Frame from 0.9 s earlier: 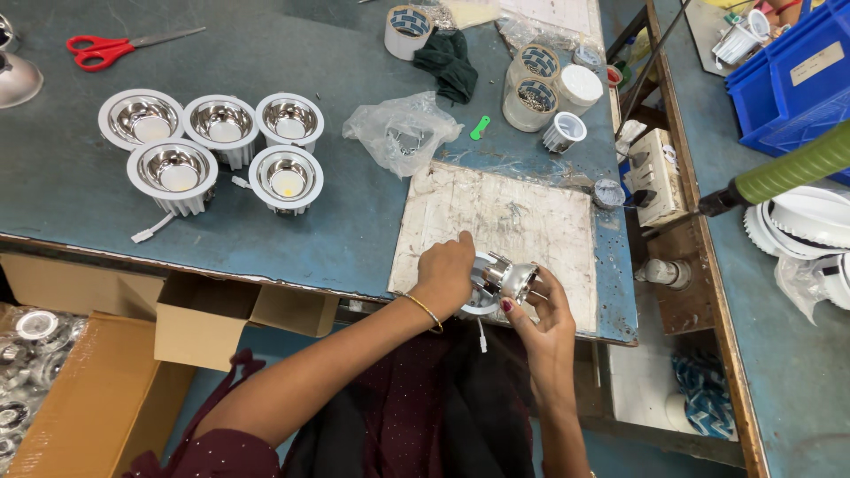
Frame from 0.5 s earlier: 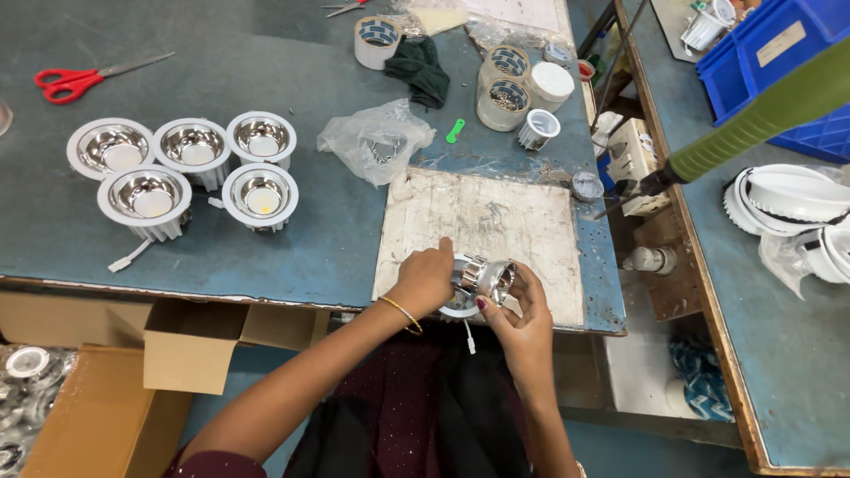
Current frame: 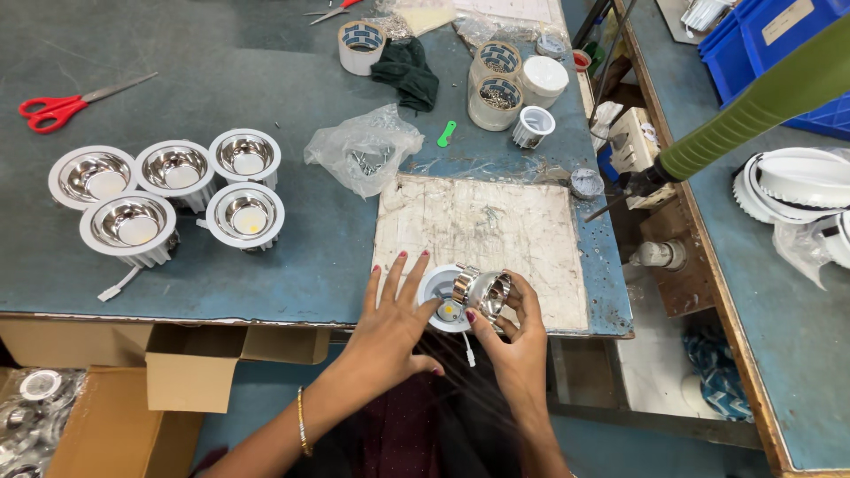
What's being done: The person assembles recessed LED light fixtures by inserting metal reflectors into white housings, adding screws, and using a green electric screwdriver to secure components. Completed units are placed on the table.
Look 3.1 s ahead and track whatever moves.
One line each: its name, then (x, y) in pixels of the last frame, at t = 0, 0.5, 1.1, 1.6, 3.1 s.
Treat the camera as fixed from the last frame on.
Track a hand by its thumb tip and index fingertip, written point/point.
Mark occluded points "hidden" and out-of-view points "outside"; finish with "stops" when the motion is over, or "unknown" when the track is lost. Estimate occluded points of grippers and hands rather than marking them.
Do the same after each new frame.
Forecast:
left hand: (443, 374)/(441, 296) (441, 381)/(431, 307) (433, 346)/(432, 313) (426, 323)/(424, 310) (428, 334)/(430, 309)

